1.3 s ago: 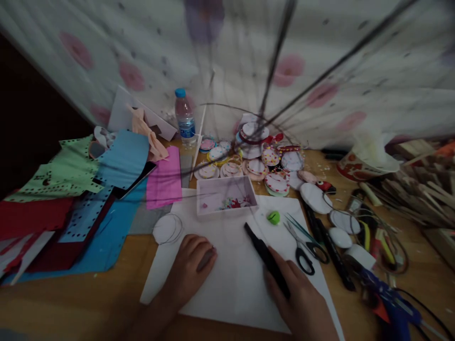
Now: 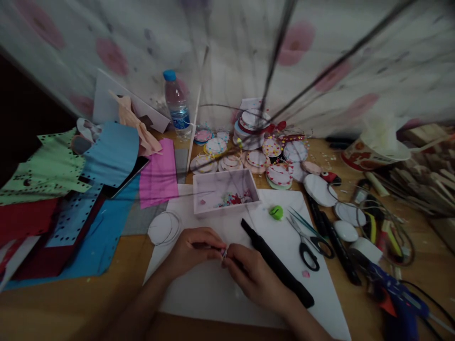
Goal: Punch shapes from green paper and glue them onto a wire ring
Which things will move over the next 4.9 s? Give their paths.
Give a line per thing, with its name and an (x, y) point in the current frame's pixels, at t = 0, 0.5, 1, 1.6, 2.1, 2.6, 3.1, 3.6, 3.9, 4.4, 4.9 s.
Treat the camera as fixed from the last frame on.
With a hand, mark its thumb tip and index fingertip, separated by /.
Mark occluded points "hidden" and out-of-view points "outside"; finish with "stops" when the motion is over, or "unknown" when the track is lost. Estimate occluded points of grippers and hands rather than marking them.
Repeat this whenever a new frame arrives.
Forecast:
tiny pink and white gem: (224, 253) (226, 254) (225, 252) (223, 249) (213, 237) (225, 259) (226, 256) (225, 253) (226, 254) (227, 257) (229, 261)
left hand: (223, 257)/(226, 250) (226, 256)/(229, 254) (230, 259)/(232, 261) (220, 252)/(223, 248) (210, 232)/(212, 239) (228, 256)/(222, 265) (226, 250)/(220, 265) (228, 254)/(217, 268) (227, 259)/(220, 274) (225, 260)/(225, 273) (226, 265)/(226, 275)
right hand: (227, 263)/(229, 274) (229, 261)/(231, 274) (233, 268)/(231, 275) (227, 277)/(234, 292) outside/(192, 340) (225, 268)/(231, 282) (226, 265)/(227, 277) (228, 262)/(235, 276) (229, 266)/(233, 278) (228, 266)/(233, 282) (230, 266)/(241, 280)

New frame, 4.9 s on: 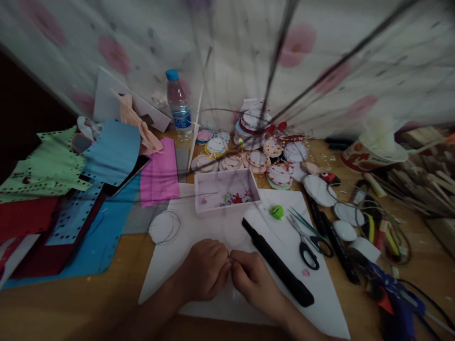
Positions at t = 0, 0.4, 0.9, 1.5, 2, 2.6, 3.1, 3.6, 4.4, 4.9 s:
tiny pink and white gem: (230, 260) (232, 263) (231, 259) (230, 253) (230, 256) (230, 260) (232, 263) (234, 265) (202, 234) (181, 248)
left hand: (228, 263)/(228, 273) (228, 266)/(228, 279) (224, 265)/(233, 267) (229, 260)/(231, 272) (230, 264)/(231, 277) (229, 263)/(229, 276) (228, 267)/(227, 277) (230, 264)/(229, 282) (203, 228)/(203, 254) (185, 250)/(189, 252)
right hand: (231, 264)/(242, 278) (232, 265)/(244, 282) (234, 263)/(243, 281) (233, 270)/(238, 276) (233, 273)/(238, 277) (230, 267)/(236, 283) (230, 268)/(240, 280) (232, 264)/(242, 281) (236, 283)/(234, 307) unknown

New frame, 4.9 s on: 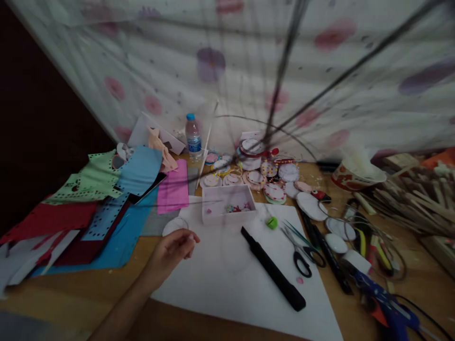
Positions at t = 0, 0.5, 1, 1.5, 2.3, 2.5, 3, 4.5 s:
pale pink box of craft gems: (228, 204) (228, 204) (226, 203) (213, 261) (216, 278) (217, 276) (216, 275) (219, 264)
tiny pink and white gem: (192, 238) (211, 263) (193, 277) hidden hidden hidden hidden hidden
left hand: (195, 238)/(197, 242) (209, 263)/(209, 274) (194, 275)/(190, 289) (207, 271)/(209, 280) (231, 267)/(236, 275) (227, 261)/(237, 270) (229, 266)/(235, 276) (213, 266)/(218, 267)

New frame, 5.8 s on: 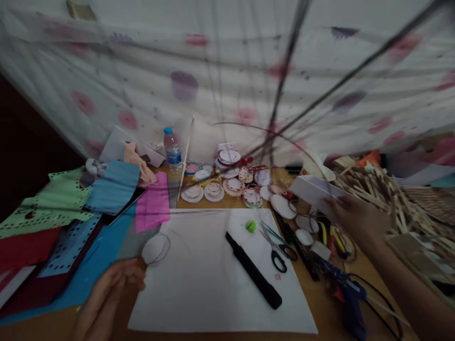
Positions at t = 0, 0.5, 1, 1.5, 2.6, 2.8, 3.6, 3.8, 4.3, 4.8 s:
black utility knife: (255, 273) (255, 273) (255, 273) (245, 260) (193, 274) (181, 277) (132, 244) stops
pale pink box of craft gems: (321, 196) (319, 193) (316, 204) (324, 204) stops
black-handled scissors: (277, 250) (277, 250) (277, 250) (277, 250) (277, 250) (277, 250) (279, 251) (277, 254) (201, 234) (170, 235)
thin wire ring: (156, 249) (156, 249) (156, 249) (192, 263) (200, 266) (200, 266) (200, 266) (200, 266) (209, 275) (208, 273)
white paper circle: (153, 249) (153, 249) (153, 249) (190, 264) (199, 265) (199, 265) (199, 265) (199, 265) (208, 275) (208, 273)
right hand: (328, 198)/(338, 201) (326, 185)/(335, 190) (322, 200)/(328, 199) (254, 274)/(250, 258) unknown

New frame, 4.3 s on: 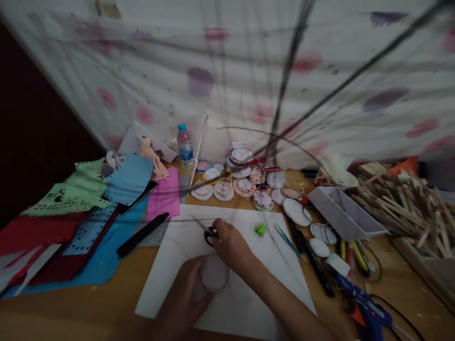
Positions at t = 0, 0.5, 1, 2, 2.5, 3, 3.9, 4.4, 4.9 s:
pale pink box of craft gems: (346, 213) (346, 213) (346, 213) (345, 211) (334, 200) (221, 232) (222, 231) (220, 230) (222, 225)
black-handled scissors: (209, 231) (178, 231) stops
teal tweezers: (287, 240) (283, 234) (258, 226) (319, 233) (366, 238) (245, 262) (270, 231) (260, 248) (244, 250)
thin wire ring: (214, 273) (214, 271) (214, 271) (214, 271) (225, 281) stops
white paper circle: (213, 273) (214, 270) (214, 270) (214, 270) (225, 280) stops
small green paper punch: (260, 229) (260, 229) (256, 229) (288, 232) stops
left hand: (204, 289)/(207, 259) (182, 250)/(179, 231) (189, 252)/(191, 232) (171, 251)/(173, 247) (211, 291)/(224, 266) (202, 249)/(206, 244) (202, 252)/(206, 246) (202, 252)/(206, 246) (220, 235)/(222, 233)
right hand: (220, 239)/(214, 232) (286, 238)/(283, 236) (262, 231)/(259, 229) (345, 226)/(353, 231) (336, 242)/(342, 232) (249, 253)/(239, 249) (265, 228)/(265, 229) (253, 241)/(249, 236) (238, 248)/(234, 240)

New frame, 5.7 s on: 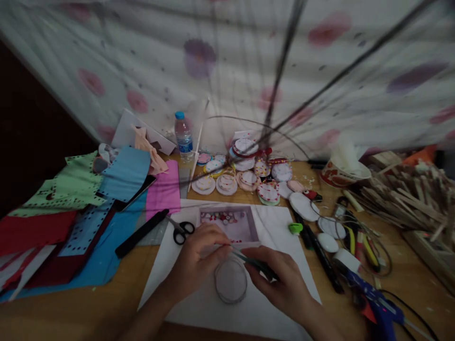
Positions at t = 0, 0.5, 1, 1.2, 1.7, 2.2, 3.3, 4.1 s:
pale pink box of craft gems: (227, 225) (226, 229) (227, 241) (228, 240) (226, 238) (228, 235) (228, 233) (225, 208)
teal tweezers: (256, 265) (272, 269) (237, 245) (234, 245) (225, 244) (226, 239) (242, 239) (268, 248)
left hand: (230, 246)/(232, 250) (206, 251)/(215, 248) (203, 268)/(217, 265) (202, 267)/(216, 264) (204, 266)/(217, 261) (204, 263)/(219, 260) (204, 260)/(219, 256) (234, 310)/(240, 281)
right hand: (249, 266)/(244, 257) (263, 269)/(258, 261) (240, 251)/(239, 256) (240, 246)/(241, 253) (232, 250)/(230, 252) (232, 244)/(226, 242) (235, 238)/(234, 243) (261, 245)/(258, 246)

